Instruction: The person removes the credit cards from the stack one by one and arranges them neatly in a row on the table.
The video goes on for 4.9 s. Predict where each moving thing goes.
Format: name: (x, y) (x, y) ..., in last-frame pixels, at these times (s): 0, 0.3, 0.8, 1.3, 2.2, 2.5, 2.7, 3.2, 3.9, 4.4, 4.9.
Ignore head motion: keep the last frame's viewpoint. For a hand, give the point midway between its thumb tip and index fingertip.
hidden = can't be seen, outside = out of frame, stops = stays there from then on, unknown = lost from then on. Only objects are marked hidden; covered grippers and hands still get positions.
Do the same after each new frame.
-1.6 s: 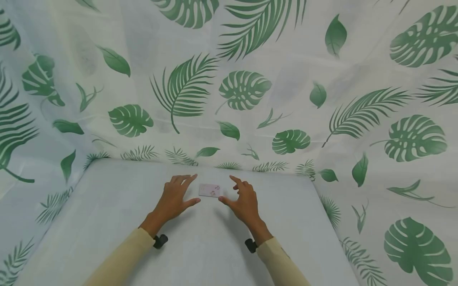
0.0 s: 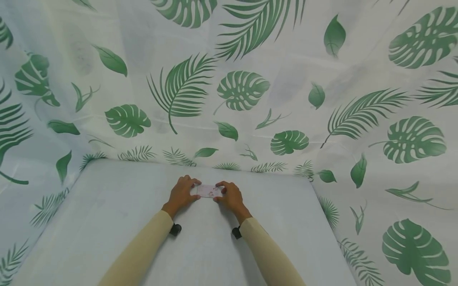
pale pink card: (207, 191) (207, 191) (206, 190) (203, 189) (196, 190) (193, 191) (190, 192) (184, 195) (176, 198) (171, 200) (165, 203)
left hand: (208, 190) (208, 190) (206, 188) (203, 188) (196, 190) (193, 191) (191, 191) (184, 194) (177, 197) (171, 199) (165, 202)
right hand: (223, 191) (223, 191) (221, 190) (219, 190) (213, 191) (210, 192) (208, 193) (201, 196) (194, 198) (189, 200) (183, 203)

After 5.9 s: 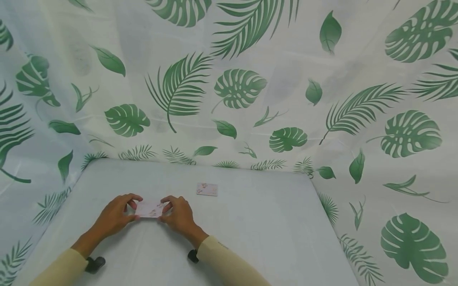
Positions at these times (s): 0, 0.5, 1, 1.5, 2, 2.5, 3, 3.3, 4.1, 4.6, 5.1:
pale pink card: (149, 209) (142, 215) (136, 219) stops
left hand: (149, 209) (143, 214) (137, 218) (137, 219) (137, 217) (146, 210) (158, 204) (166, 200) (182, 195) (189, 192) (195, 191)
right hand: (168, 210) (161, 215) (156, 218) (155, 219) (156, 219) (166, 211) (176, 206) (181, 203) (197, 198) (205, 196) (212, 194)

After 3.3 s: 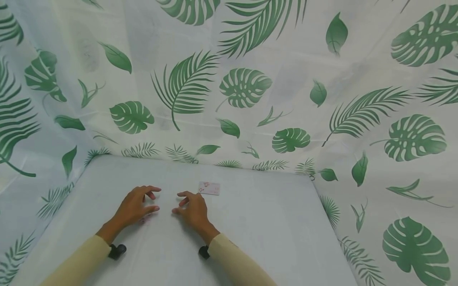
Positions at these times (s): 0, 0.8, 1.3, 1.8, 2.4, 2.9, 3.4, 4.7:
left hand: (168, 198) (184, 193) (191, 190) (197, 189) (202, 189) (207, 187) stops
right hand: (183, 201) (198, 197) (207, 195) (214, 193) (222, 189) (225, 189) (224, 188) (221, 188)

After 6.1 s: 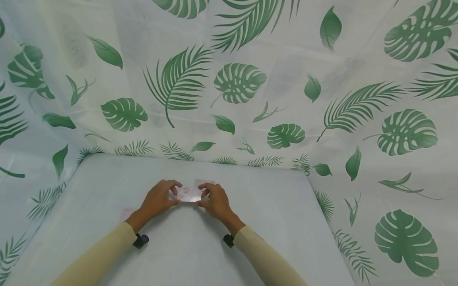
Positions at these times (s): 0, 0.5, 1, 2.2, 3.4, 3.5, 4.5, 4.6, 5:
pale pink card: (189, 194) (184, 199) (179, 204) (170, 214) stops
left hand: (189, 193) (184, 199) (179, 203) (170, 212) (171, 211) (172, 210) (190, 192) (191, 191) (196, 188)
right hand: (205, 195) (200, 200) (196, 204) (188, 214) (189, 212) (191, 211) (207, 195) (209, 193) (215, 189)

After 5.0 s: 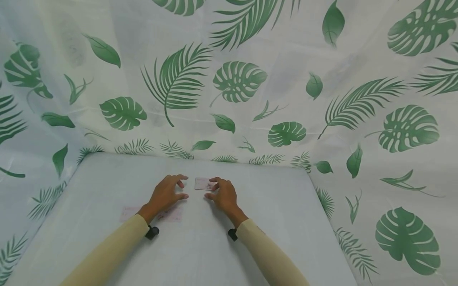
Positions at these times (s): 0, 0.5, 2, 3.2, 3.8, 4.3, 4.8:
pale pink card: (204, 184) (204, 184) (206, 183) (204, 188) (202, 194) (202, 200) (201, 206)
left hand: (196, 187) (201, 185) (207, 182) (204, 188) (203, 194) (202, 200) (202, 206)
right hand: (215, 188) (221, 185) (221, 183) (220, 188) (218, 194) (217, 200) (218, 206)

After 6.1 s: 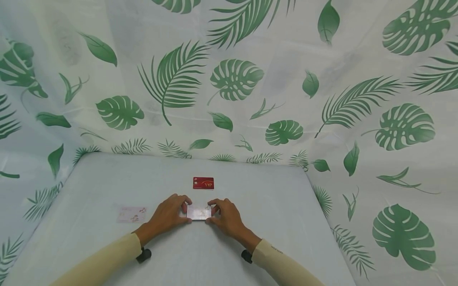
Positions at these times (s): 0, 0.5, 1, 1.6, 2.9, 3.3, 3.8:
left hand: (200, 212) (200, 212) (200, 213) (200, 214) (200, 206) (200, 202) (198, 199)
right hand: (215, 211) (215, 212) (215, 212) (215, 213) (217, 207) (219, 204) (220, 200)

